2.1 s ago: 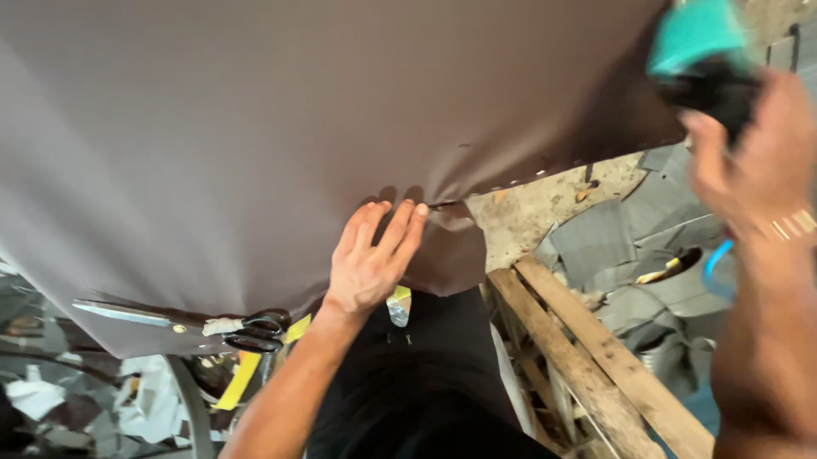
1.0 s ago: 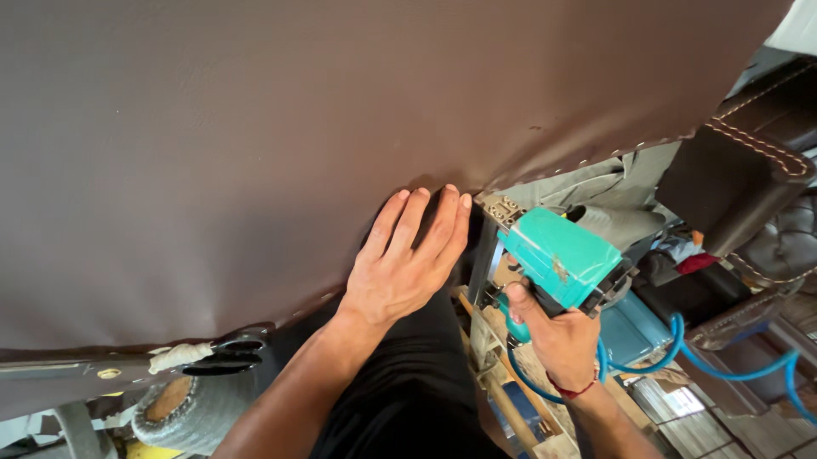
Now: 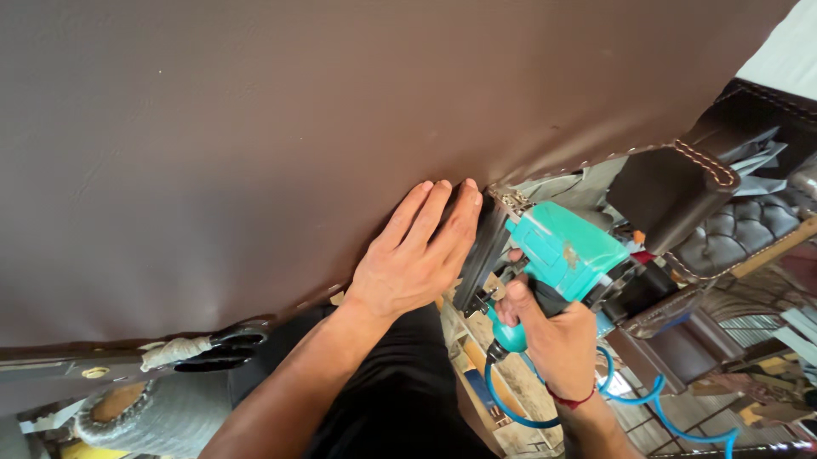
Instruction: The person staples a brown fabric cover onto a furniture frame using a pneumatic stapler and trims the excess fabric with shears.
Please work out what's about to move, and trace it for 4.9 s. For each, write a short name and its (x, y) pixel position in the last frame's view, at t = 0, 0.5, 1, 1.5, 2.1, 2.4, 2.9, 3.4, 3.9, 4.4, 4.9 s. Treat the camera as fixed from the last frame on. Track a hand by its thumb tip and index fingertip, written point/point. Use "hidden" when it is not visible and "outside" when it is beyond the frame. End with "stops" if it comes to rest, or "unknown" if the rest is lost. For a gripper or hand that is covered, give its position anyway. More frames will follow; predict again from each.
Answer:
teal pneumatic stapler: (551, 261) (545, 267) (542, 270) (543, 269) (674, 242) (747, 116) (673, 112) stops
left hand: (461, 230)/(469, 192) (457, 231)/(465, 193) (458, 232)/(466, 193) (459, 233)/(468, 193) (467, 229)/(486, 195) (474, 218)/(506, 196) (486, 212)/(510, 196) (499, 207)/(536, 188) (501, 203)/(511, 188) (489, 218)/(501, 199) (465, 223)/(475, 195)
right hand: (514, 283)/(513, 261) (500, 287)/(507, 263) (496, 289)/(505, 264) (496, 288)/(506, 266) (613, 256)/(635, 252) (665, 150)/(754, 120) (640, 181)/(679, 160) (510, 213)/(531, 202) (521, 205)/(542, 198) (524, 194)/(537, 190) (517, 202)/(533, 192)

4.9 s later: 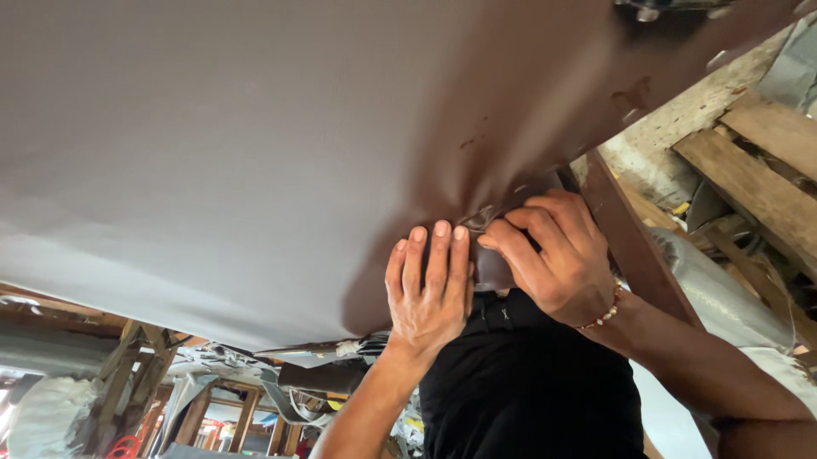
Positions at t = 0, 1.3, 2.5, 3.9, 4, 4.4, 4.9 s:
teal pneumatic stapler: (666, 8) (666, 8) (666, 8) (453, 333) (457, 319) (465, 311) (470, 309)
left hand: (466, 258)/(459, 231) (480, 238)/(473, 232) (509, 306)/(490, 264) (487, 385)/(465, 358) (504, 350)/(477, 336) (500, 328)/(478, 319) (496, 339)/(468, 309)
right hand: (484, 236)/(492, 223) (501, 235)/(517, 227) (515, 247)/(528, 237) (529, 246)/(543, 239) (525, 242)/(541, 236) (520, 237)/(535, 233) (519, 235)/(534, 227)

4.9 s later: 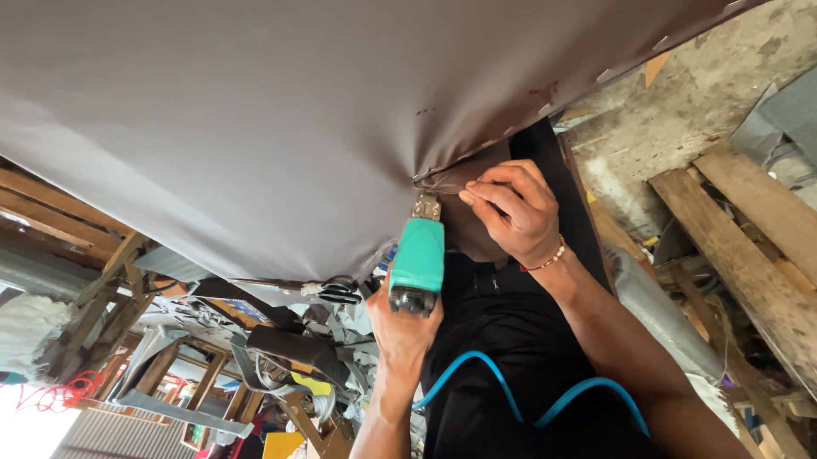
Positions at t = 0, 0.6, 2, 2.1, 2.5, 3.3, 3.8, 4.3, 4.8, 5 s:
teal pneumatic stapler: (419, 258) (438, 268) (361, 272) (405, 282) (438, 276) (442, 295) (363, 272) (362, 250) (352, 241) (368, 245)
left hand: (432, 281)/(414, 252) (463, 273)/(442, 259) (395, 281)/(395, 276) (422, 294)/(418, 278) (466, 282)/(460, 268) (474, 291)/(456, 264) (400, 284)/(392, 282) (379, 264)/(386, 250) (365, 246)/(360, 261) (369, 263)/(342, 266)
right hand: (461, 192)/(472, 185) (465, 193)/(476, 186) (486, 202)/(499, 207) (487, 201)/(503, 209) (496, 198)/(511, 207) (506, 205)/(519, 208) (503, 223)/(523, 205) (499, 217)/(513, 216) (502, 225)/(524, 214) (501, 228)/(524, 215)

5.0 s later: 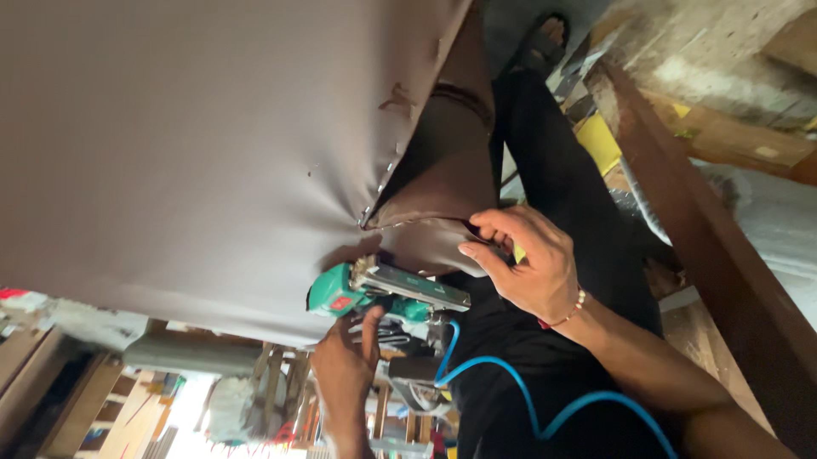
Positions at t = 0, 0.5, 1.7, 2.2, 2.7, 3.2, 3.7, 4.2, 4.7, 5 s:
teal pneumatic stapler: (370, 293) (420, 301) (420, 301) (420, 301) (420, 301) (420, 301) (420, 301) (370, 316) (428, 315) (431, 309)
left hand: (375, 311)/(359, 319) (440, 238)/(460, 213) (451, 236)/(467, 223) (463, 249)/(482, 230) (437, 238)/(452, 223) (462, 222)/(458, 216) (367, 325)/(331, 320) (383, 316)/(362, 308) (435, 324)/(422, 314) (442, 315)/(425, 307)
right hand: (466, 241)/(480, 220) (475, 244)/(494, 229) (476, 244)/(497, 227) (483, 246)/(502, 245) (482, 239)/(493, 236) stops

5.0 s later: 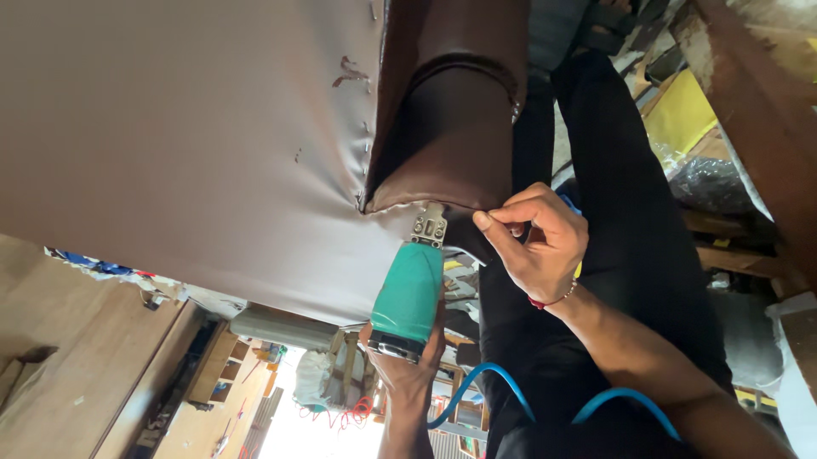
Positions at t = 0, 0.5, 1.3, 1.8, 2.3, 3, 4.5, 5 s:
teal pneumatic stapler: (411, 293) (442, 298) (380, 287) (376, 285) (372, 278) stops
left hand: (440, 301)/(425, 292) (454, 321)/(439, 303) (364, 302)/(395, 288) (369, 286)/(394, 283) (385, 305)/(365, 314) (462, 266)/(495, 250) (440, 252)/(455, 249) (379, 325)/(362, 324)
right hand: (478, 215)/(496, 218) (481, 216)/(499, 217) (484, 242)/(503, 228) (491, 229)/(519, 225) (493, 235)/(507, 226) (476, 259)/(511, 252) (494, 237)/(517, 225) (473, 301)/(467, 303)

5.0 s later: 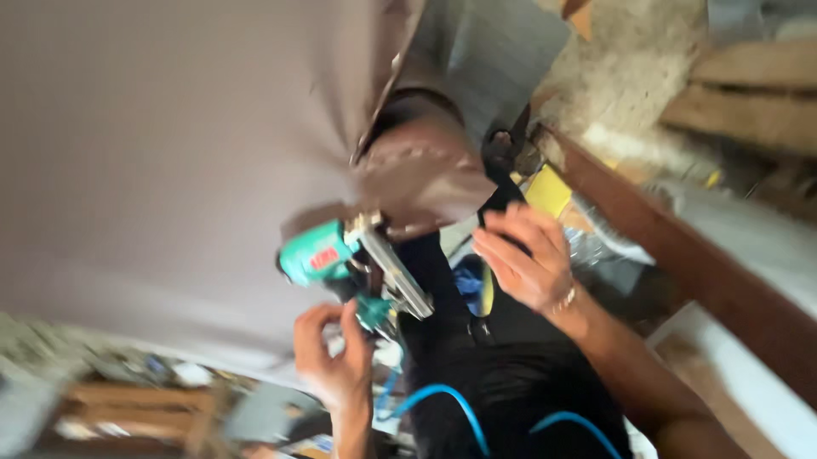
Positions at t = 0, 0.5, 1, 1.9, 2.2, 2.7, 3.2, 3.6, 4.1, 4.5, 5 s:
teal pneumatic stapler: (345, 265) (345, 265) (345, 265) (345, 265) (345, 265) (345, 265) (345, 265) (345, 265) (354, 285) (476, 295) (480, 277)
left hand: (358, 295)/(340, 292) (457, 262)/(453, 248) (443, 237)/(430, 223) (448, 232)/(440, 222) (447, 228)/(435, 215) (449, 225)/(439, 210) (450, 224)/(445, 209) (394, 280)/(370, 283) (386, 300)/(360, 304) (518, 297)/(500, 289) (523, 272)/(500, 257)
right hand: (478, 236)/(480, 228) (463, 221)/(449, 221) (466, 212)/(458, 217) (465, 208)/(453, 208) (471, 202)/(450, 204) (476, 200)/(445, 193) (479, 196)/(457, 191) (475, 192)/(462, 193) (486, 185)/(470, 190) (492, 185)/(474, 184) (496, 183)/(477, 180)

